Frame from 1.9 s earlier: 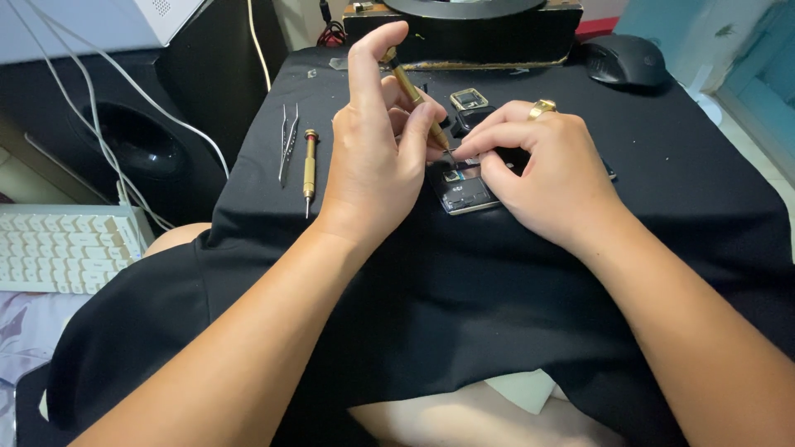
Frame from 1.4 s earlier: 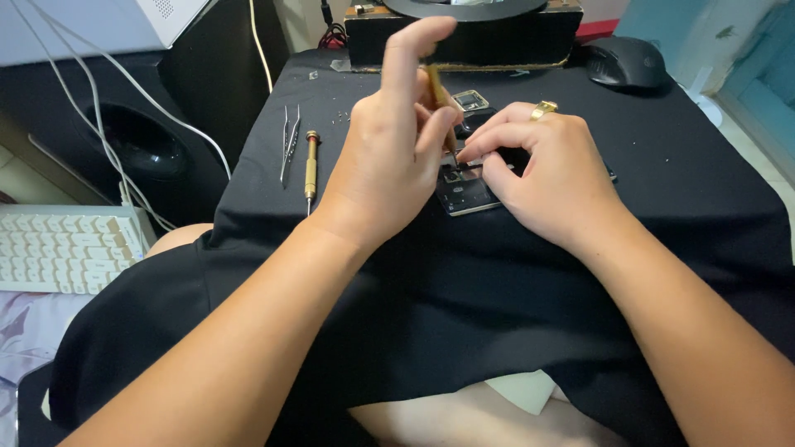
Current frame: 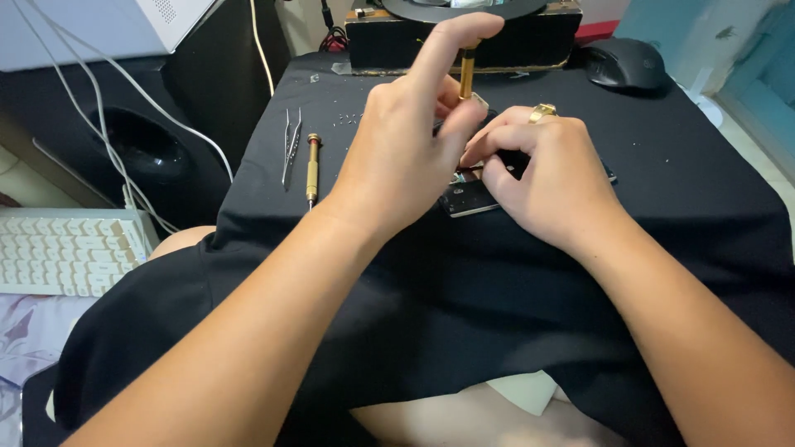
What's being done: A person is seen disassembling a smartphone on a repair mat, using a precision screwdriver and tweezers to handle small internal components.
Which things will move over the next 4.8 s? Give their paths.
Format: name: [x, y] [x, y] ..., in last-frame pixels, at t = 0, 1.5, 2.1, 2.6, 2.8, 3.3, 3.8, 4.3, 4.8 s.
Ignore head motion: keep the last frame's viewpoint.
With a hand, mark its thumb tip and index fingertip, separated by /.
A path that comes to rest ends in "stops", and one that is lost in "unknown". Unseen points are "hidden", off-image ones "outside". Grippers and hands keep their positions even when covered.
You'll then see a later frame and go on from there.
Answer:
gold precision screwdriver: [466, 94] [408, 116] [408, 115] [402, 91] [416, 87] [428, 89] [445, 88] [438, 88] [449, 86]
left hand: [464, 113]/[496, 30] [407, 108]/[381, 65] [411, 110]/[384, 63] [411, 87]/[376, 25] [424, 89]/[412, 22] [433, 101]/[436, 26] [436, 64]/[470, 17] [430, 84]/[454, 15] [437, 99]/[470, 14]
right hand: [494, 161]/[466, 168] [462, 162]/[463, 160] [467, 161]/[467, 162] [466, 163]/[458, 151] [462, 162]/[455, 163] [464, 163]/[458, 164] [459, 163]/[449, 167] stops

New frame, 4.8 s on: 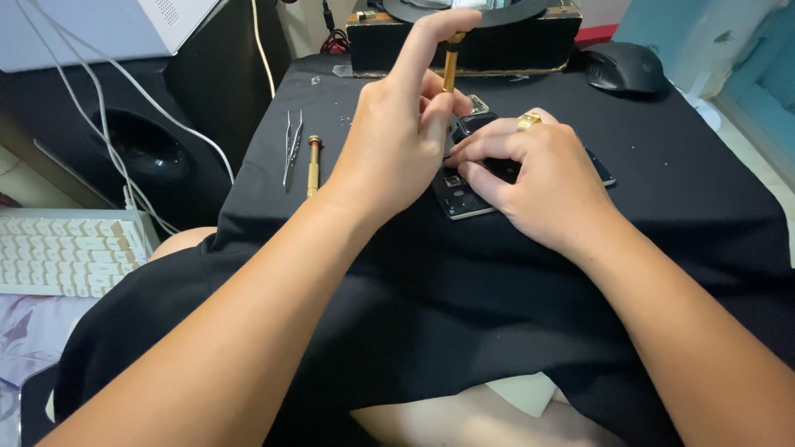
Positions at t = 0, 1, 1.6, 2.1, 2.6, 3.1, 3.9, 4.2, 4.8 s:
gold precision screwdriver: [448, 89] [295, 71] [296, 69] [303, 63] [402, 114] [407, 117] [417, 115] [433, 117] [493, 120]
left hand: [437, 102]/[470, 19] [301, 69]/[273, 20] [302, 68]/[276, 19] [306, 60]/[272, 23] [414, 97]/[377, 70] [418, 103]/[384, 72] [437, 110]/[396, 43] [450, 116]/[419, 44] [509, 129]/[498, 51]
right hand: [463, 167]/[450, 172] [473, 161]/[457, 155] [475, 158]/[460, 150] [474, 158]/[464, 147] [465, 166]/[462, 153] [466, 164]/[468, 167] [480, 168]/[463, 148] [536, 151]/[483, 134] [541, 150]/[496, 121]

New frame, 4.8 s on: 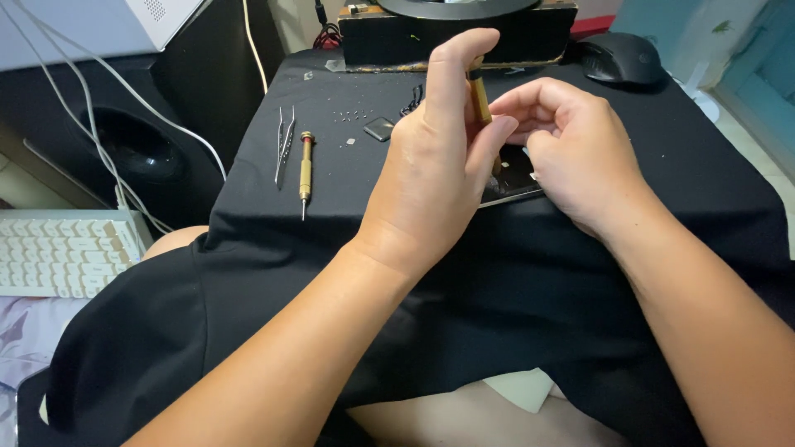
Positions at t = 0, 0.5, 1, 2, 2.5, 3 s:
gold precision screwdriver: [484, 114] [490, 109] [506, 110] [521, 104] [519, 120] [522, 113]
left hand: [502, 123]/[488, 43] [504, 129]/[506, 38] [513, 130]/[534, 40] [526, 114]/[566, 39] [539, 139]/[564, 50] [511, 137]/[563, 36]
right hand: [535, 144]/[490, 116] [534, 138]/[493, 115] [530, 137]/[497, 119] [527, 135]/[507, 133] [510, 144]/[486, 127] [503, 135]/[484, 119]

